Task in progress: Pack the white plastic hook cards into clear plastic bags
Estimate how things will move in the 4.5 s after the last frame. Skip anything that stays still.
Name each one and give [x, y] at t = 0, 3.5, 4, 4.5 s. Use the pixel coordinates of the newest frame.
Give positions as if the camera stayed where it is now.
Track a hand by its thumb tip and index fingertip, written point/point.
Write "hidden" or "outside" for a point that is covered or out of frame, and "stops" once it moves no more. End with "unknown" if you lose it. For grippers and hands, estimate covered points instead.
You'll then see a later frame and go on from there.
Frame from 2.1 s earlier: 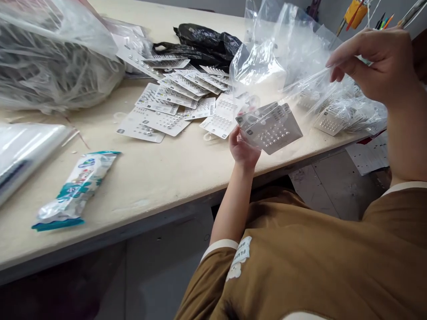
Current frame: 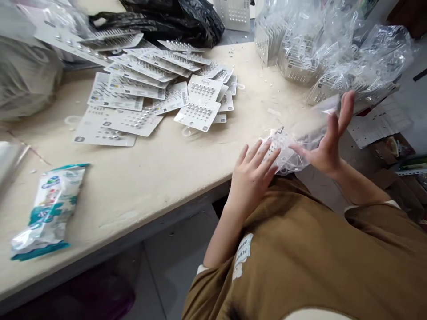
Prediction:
clear plastic bag: [299, 140] [259, 115] [257, 116] [265, 121]
bunch of white hook cards: [282, 151] [258, 113] [256, 113] [253, 113]
left hand: [275, 167]/[281, 150] [323, 137]/[322, 141] [315, 117]/[318, 115] [296, 164]/[305, 130]
right hand: [292, 140]/[313, 111] [275, 125]/[272, 125] unknown

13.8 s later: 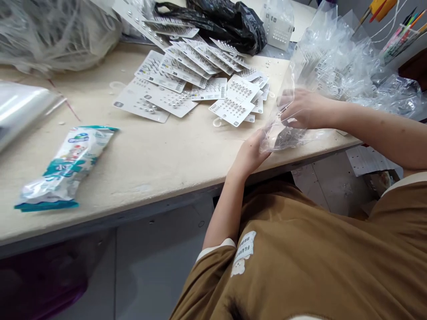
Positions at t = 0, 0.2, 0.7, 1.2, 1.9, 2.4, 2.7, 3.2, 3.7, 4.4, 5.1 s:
clear plastic bag: [291, 120] [290, 124] [298, 124] [294, 129] [296, 125] [296, 125] [295, 124] [295, 125] [294, 123] [294, 127] [295, 127]
bunch of white hook cards: [286, 135] [286, 139] [283, 136] [279, 136] [277, 131] [278, 132] [277, 133] [277, 133] [276, 131] [278, 132] [294, 135]
bunch of white hook cards: [236, 101] [236, 101] [236, 101] [243, 110] [240, 94] [245, 101] [250, 94] [253, 103] [267, 86] [291, 57] [317, 98]
left hand: [274, 148]/[275, 123] [273, 149]/[274, 124] [271, 150]/[273, 124] [267, 152]/[275, 125] [266, 151]/[275, 124] [268, 151]/[275, 126] [267, 151]/[275, 125] [267, 151]/[275, 125] [267, 150]/[275, 124] [269, 149]/[274, 123] [280, 152]/[275, 122]
right hand: [286, 123]/[289, 129] [294, 130]/[295, 137] [229, 29]/[219, 33] [215, 121]/[223, 122] [219, 91]/[218, 96] [212, 100]/[222, 109] [229, 100]/[233, 102] [241, 107]/[238, 109] unknown

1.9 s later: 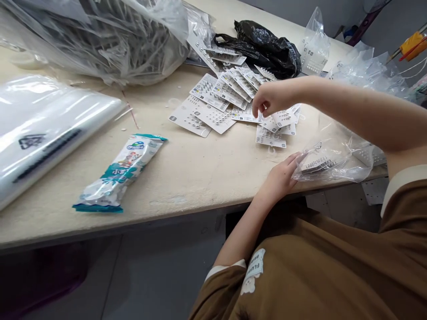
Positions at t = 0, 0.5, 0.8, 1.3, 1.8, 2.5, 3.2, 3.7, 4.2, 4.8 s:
clear plastic bag: [330, 156] [330, 156] [330, 154] [330, 156] [329, 154] [328, 157] [330, 158] [327, 156] [349, 164] [337, 162]
bunch of white hook cards: [317, 164] [318, 164] [317, 165] [318, 165] [317, 163] [320, 165] [340, 173] [347, 177] [347, 177] [339, 176]
bunch of white hook cards: [278, 118] [280, 124] [285, 118] [284, 125] [301, 112] [329, 90] [357, 135] [345, 140] [356, 153] [355, 160]
left hand: [294, 176]/[309, 152] [296, 175]/[309, 153] [295, 175]/[308, 152] [296, 175]/[309, 153] [296, 175]/[309, 152] [299, 174]/[308, 150] [312, 181]/[309, 150] [312, 174]/[310, 151] [338, 169]/[332, 157] [337, 130]/[334, 136]
right hand: [262, 116]/[258, 118] [252, 121]/[258, 129] [267, 123]/[268, 124] [274, 128]/[270, 129] unknown

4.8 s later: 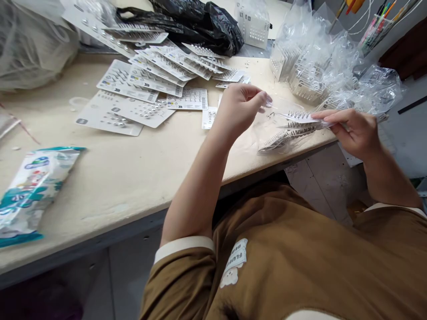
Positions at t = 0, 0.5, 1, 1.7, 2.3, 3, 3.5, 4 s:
clear plastic bag: [280, 129] [281, 130] [281, 130] [288, 136] [293, 140] [291, 134] [270, 135] [270, 125]
bunch of white hook cards: [275, 140] [272, 143] [268, 146] [275, 158] [281, 161] [263, 146] [256, 140] hidden
bunch of white hook cards: [299, 123] [290, 100] [292, 117] [295, 136] [296, 142] [302, 132] [273, 132] hidden
right hand: [326, 128]/[321, 124] [303, 80]/[301, 88] unknown

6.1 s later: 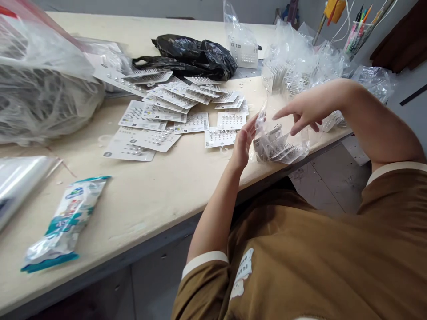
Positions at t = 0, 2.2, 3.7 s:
left hand: [243, 128]/[266, 114] [286, 165]/[256, 134] [280, 159]/[250, 135]
right hand: [284, 136]/[278, 121] [278, 138]/[264, 125] [282, 121]/[279, 125]

